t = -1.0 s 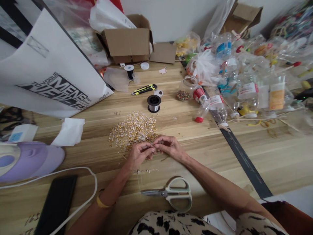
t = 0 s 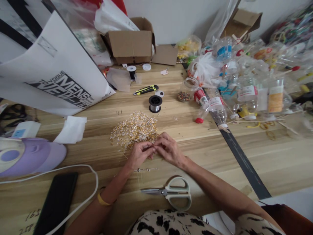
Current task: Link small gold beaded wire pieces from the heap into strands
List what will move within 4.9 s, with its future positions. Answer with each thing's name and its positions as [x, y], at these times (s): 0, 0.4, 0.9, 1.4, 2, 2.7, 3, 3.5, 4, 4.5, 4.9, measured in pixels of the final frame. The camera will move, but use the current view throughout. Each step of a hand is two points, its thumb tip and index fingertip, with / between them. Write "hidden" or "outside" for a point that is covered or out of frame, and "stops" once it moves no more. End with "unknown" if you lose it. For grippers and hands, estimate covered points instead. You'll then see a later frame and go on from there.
small gold beaded wire strand: [155, 147] [153, 146] [155, 146] [158, 145] [159, 140] [158, 140] stops
left hand: [158, 149]/[155, 151] [159, 151]/[155, 154] [156, 145]/[157, 150] [156, 149]/[158, 149] [153, 153]/[155, 150] [149, 151]/[151, 152] [149, 151]/[149, 152] [147, 155]/[149, 156] [148, 154]/[149, 156] [159, 148]/[158, 141] [158, 146]/[157, 148]
right hand: [156, 148]/[154, 147] [156, 151]/[153, 151] [158, 143]/[157, 145] [159, 140]/[160, 141] [161, 137]/[162, 139] [159, 138]/[160, 140] [159, 139]/[160, 141] [159, 141]/[159, 142] stops

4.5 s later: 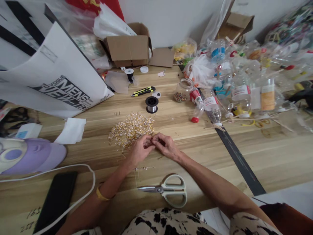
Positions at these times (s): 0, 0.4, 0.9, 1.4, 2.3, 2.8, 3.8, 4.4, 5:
left hand: [155, 147]/[154, 140] [154, 145]/[154, 147] [154, 145]/[153, 147] [154, 145]/[154, 146] [154, 144]/[152, 145] [153, 144]/[152, 145] [154, 142]/[153, 144] [153, 142]/[152, 143] [155, 145]/[154, 147]
right hand: [153, 142]/[153, 143] [154, 140]/[154, 142] [155, 137]/[156, 139] [158, 135]/[157, 139] [157, 136]/[155, 135] [154, 142]/[151, 141] [156, 138]/[156, 139] [154, 141]/[153, 142] [155, 140]/[155, 142]

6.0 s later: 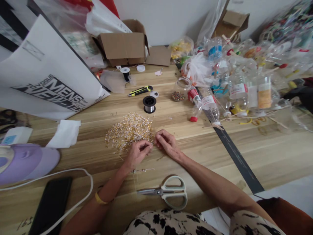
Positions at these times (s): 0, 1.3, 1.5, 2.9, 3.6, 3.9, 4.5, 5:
right hand: [158, 136]/[157, 140] [153, 142]/[150, 141] [152, 144]/[150, 143] [154, 141]/[154, 141] [153, 143]/[153, 145] [153, 142]/[152, 144] [156, 140]/[154, 142] [154, 142]/[153, 144]

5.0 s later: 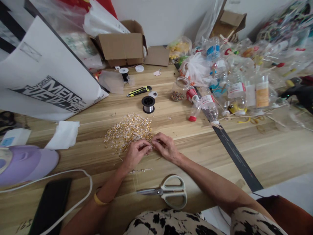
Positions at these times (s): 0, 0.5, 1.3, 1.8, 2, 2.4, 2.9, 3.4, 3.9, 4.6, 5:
right hand: [153, 142]/[152, 144] [152, 144]/[151, 145] [152, 141]/[152, 142] [151, 143]/[152, 143] [152, 143]/[151, 144] [153, 144]/[152, 145] [155, 145]/[153, 147] [156, 148]/[155, 150] [157, 147]/[157, 150] [156, 148]/[156, 150] [153, 147]/[154, 149]

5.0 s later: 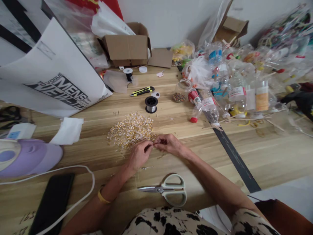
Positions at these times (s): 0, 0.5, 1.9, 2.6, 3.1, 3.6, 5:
left hand: [152, 146]/[154, 148] [152, 146]/[154, 148] [153, 147]/[156, 149] [153, 145]/[154, 148] [152, 144]/[153, 148] [151, 143]/[152, 146] [147, 137]/[146, 140]

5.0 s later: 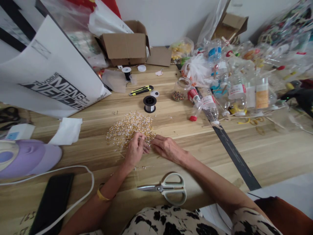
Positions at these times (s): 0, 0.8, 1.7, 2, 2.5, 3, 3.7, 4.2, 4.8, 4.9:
left hand: [146, 136]/[145, 140] [147, 136]/[146, 139] [152, 139]/[150, 140] [156, 146]/[151, 143] [154, 142]/[153, 144] [155, 143]/[153, 146] [152, 141]/[149, 145] [151, 142]/[150, 145] stops
right hand: [155, 146]/[153, 149] [150, 146]/[149, 145] [151, 142]/[152, 143] [152, 141]/[152, 142] [152, 139]/[153, 141] [152, 140]/[153, 142] [151, 146]/[149, 144] [152, 144]/[152, 147] stops

